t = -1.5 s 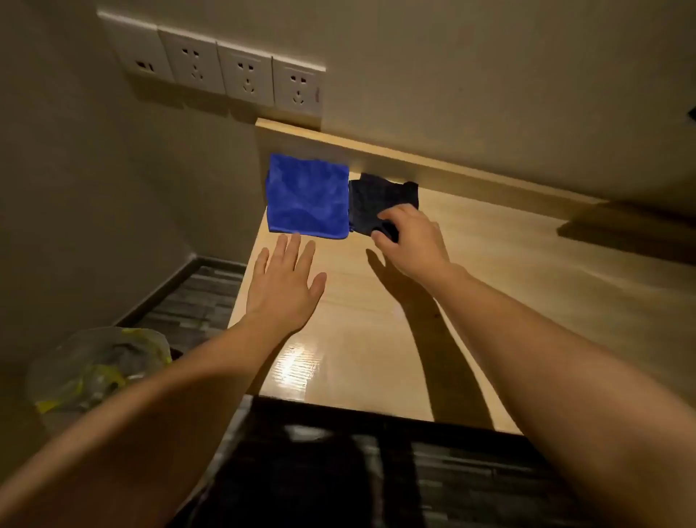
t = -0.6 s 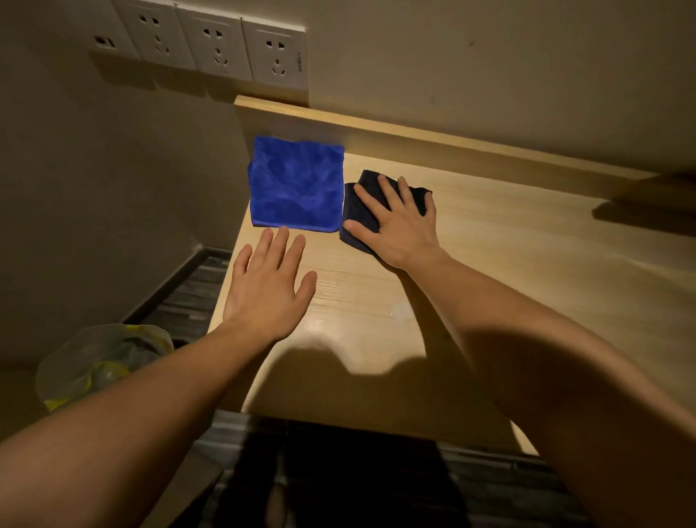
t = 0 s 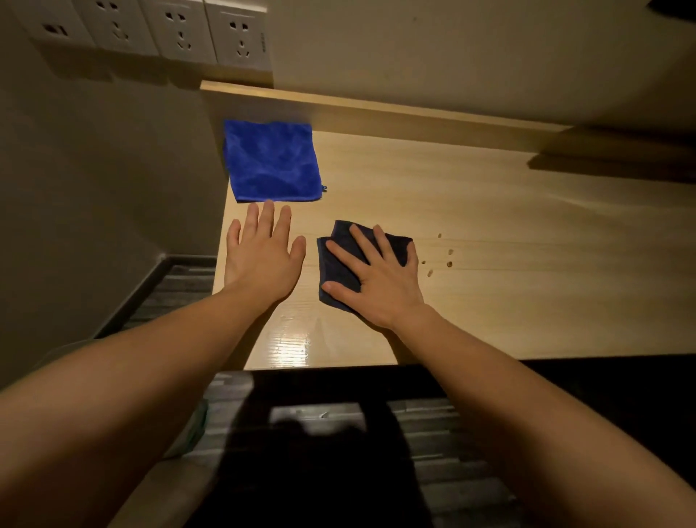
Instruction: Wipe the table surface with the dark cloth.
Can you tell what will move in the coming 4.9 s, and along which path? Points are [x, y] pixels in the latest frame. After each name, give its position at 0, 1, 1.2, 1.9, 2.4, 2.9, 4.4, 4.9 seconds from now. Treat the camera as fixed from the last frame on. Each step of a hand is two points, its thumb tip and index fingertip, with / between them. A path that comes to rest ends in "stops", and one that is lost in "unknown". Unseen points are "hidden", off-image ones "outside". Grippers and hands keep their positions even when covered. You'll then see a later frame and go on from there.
dark cloth: [363, 266] [406, 276] [416, 189] [414, 194] [425, 275] [432, 368] [466, 213] [488, 315]
left hand: [300, 232]/[282, 203] [366, 241]/[352, 208] [368, 242]/[353, 209] [365, 235]/[348, 204] [368, 232]/[351, 202] [394, 239]/[384, 217] [419, 236]/[402, 206] [432, 248]/[421, 207]
right hand: [328, 280]/[333, 238] [405, 262]/[392, 248] [413, 172]/[406, 178] [399, 202]/[383, 182] [412, 285]/[394, 259] [429, 368]/[405, 348] [451, 227]/[436, 201] [480, 331]/[458, 302]

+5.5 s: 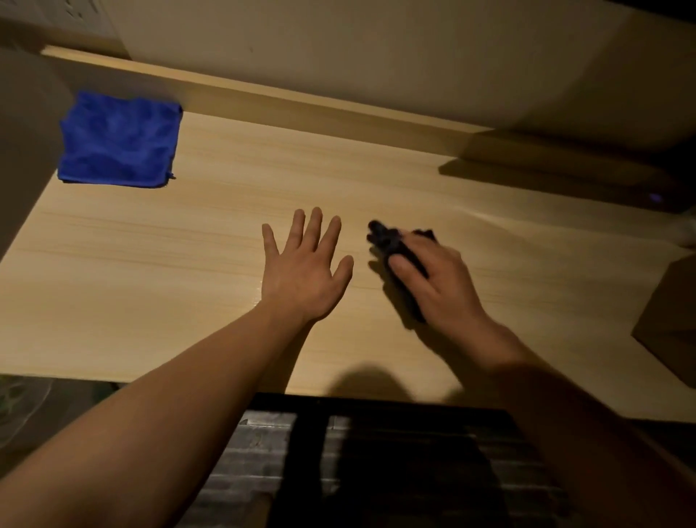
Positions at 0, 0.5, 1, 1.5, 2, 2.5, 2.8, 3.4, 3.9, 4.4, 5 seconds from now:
dark cloth: [402, 265] [397, 166] [391, 191] [385, 297] [394, 384] [447, 192] [436, 176] [442, 229] [443, 330] [478, 336] [482, 186]
left hand: [350, 253]/[335, 214] [349, 250]/[335, 211] [348, 245]/[334, 207] [340, 241]/[334, 211] [396, 234]/[391, 199] [403, 246]/[394, 212] [402, 242]/[392, 209] [403, 239]/[392, 207] [404, 243]/[392, 211] [455, 262]/[434, 220] [453, 255]/[434, 215]
right hand: [395, 253]/[384, 234] [379, 167]/[377, 146] [371, 198]/[367, 171] [368, 321]/[364, 279] [396, 376]/[379, 386] [448, 170]/[436, 172] [421, 177]/[418, 154] [427, 241]/[422, 210] [427, 352]/[422, 309] [485, 317]/[465, 309] [469, 190]/[467, 166]

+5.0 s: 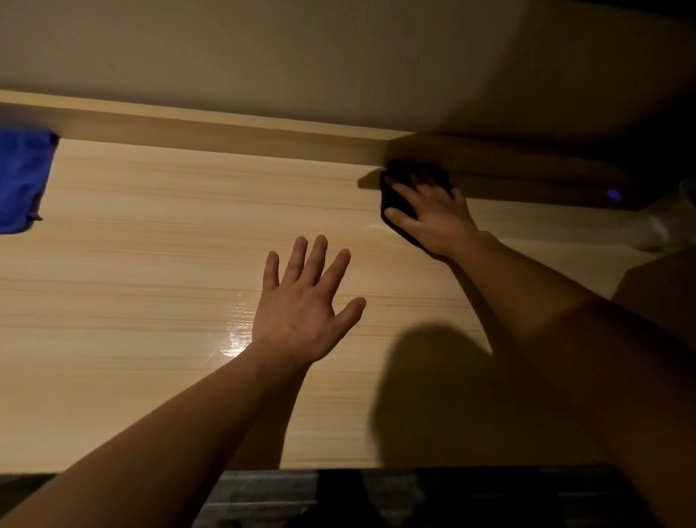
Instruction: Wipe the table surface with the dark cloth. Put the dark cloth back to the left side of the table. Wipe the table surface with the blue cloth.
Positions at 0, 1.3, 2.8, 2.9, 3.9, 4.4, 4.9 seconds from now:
dark cloth: [415, 199] [414, 437] [96, 178] stops
blue cloth: [24, 180] [24, 180] outside outside outside outside [68, 263]
left hand: [362, 294]/[345, 245] [356, 323]/[337, 285] outside [4, 157]/[7, 126] outside outside [74, 259]/[86, 222]
right hand: [391, 210]/[391, 180] [396, 456]/[388, 414] [87, 228]/[138, 207] [77, 263]/[147, 229] [90, 284]/[152, 244] [126, 319]/[168, 274] [181, 320]/[215, 274]

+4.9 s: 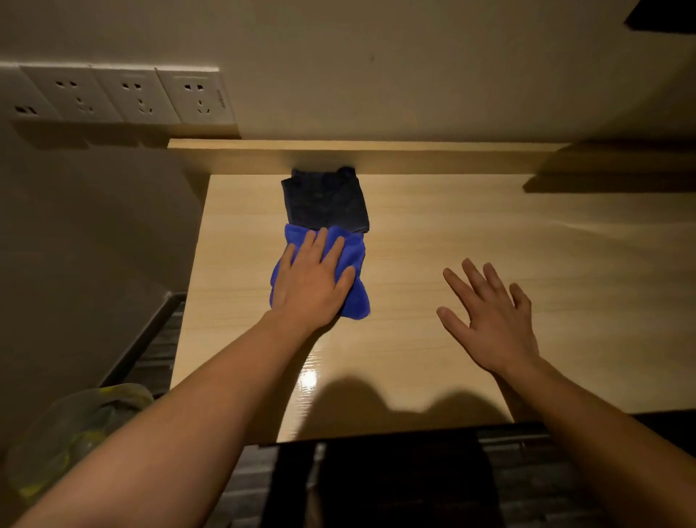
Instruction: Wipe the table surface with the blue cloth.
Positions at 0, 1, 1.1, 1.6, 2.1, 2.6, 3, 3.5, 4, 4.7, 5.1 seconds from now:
blue cloth: [321, 271] [343, 381] [346, 392] [426, 251] [414, 195] [423, 259] [444, 355] [514, 384] [509, 210] [484, 214] [506, 274]
left hand: [348, 265]/[337, 237] [374, 374]/[350, 329] [375, 386]/[351, 346] [434, 236]/[422, 222] [443, 200]/[424, 169] [453, 264]/[434, 228] [472, 356]/[447, 310] [511, 382]/[489, 347] [510, 210]/[493, 166] [425, 246]/[403, 216] [429, 245]/[403, 216]
right hand: [444, 306]/[451, 269] [446, 309]/[452, 272] [446, 311]/[452, 273] [483, 294]/[488, 257] [479, 290]/[484, 255] [486, 286]/[491, 248] [489, 288]/[493, 252] [534, 318]/[519, 345] [515, 191]/[515, 191] [445, 215]/[451, 180] [461, 276]/[467, 233]

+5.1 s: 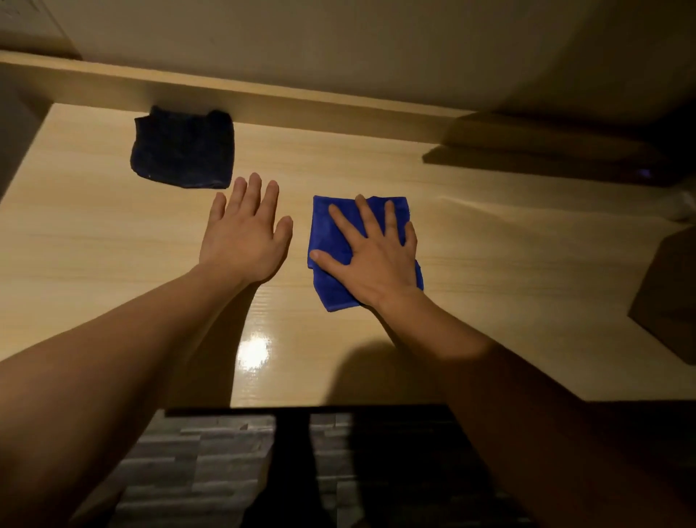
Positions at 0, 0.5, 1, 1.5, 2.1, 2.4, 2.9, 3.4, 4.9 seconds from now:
blue cloth: [363, 251] [361, 376] [433, 336] [430, 192] [441, 234] [453, 280] [462, 376] [500, 271] [518, 310]
left hand: [287, 213]/[269, 179] [315, 244]/[305, 207] [383, 262]/[360, 220] [380, 260]/[360, 218] [378, 259]/[358, 218] [381, 256]/[359, 215] [427, 262]/[410, 227] [451, 271]/[415, 229] [448, 262]/[412, 220]
right hand: [314, 250]/[337, 203] [318, 374]/[330, 324] [428, 318]/[419, 288] [410, 174]/[413, 155] [400, 228]/[414, 189] [412, 275]/[425, 230] [434, 363]/[432, 331] [498, 246]/[491, 226] [477, 307]/[487, 260]

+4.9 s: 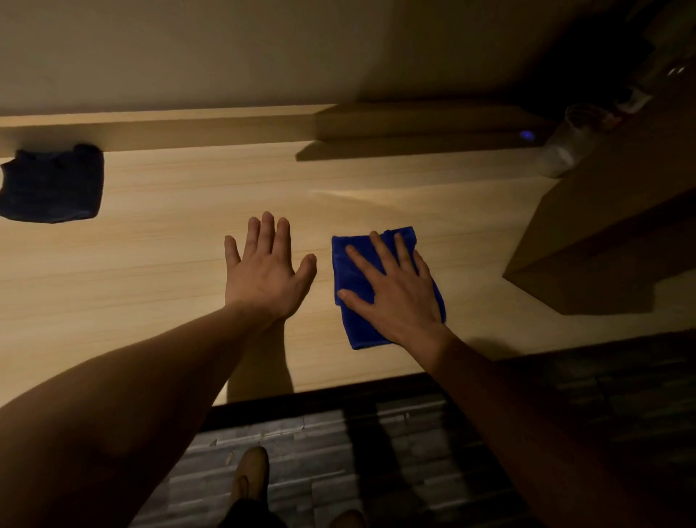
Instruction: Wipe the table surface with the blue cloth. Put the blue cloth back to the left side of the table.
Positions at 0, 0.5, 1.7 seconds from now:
blue cloth: [385, 286] [401, 359] outside
left hand: [311, 250]/[280, 216] [302, 266]/[282, 240] outside
right hand: [342, 290]/[354, 243] [378, 354]/[380, 321] outside

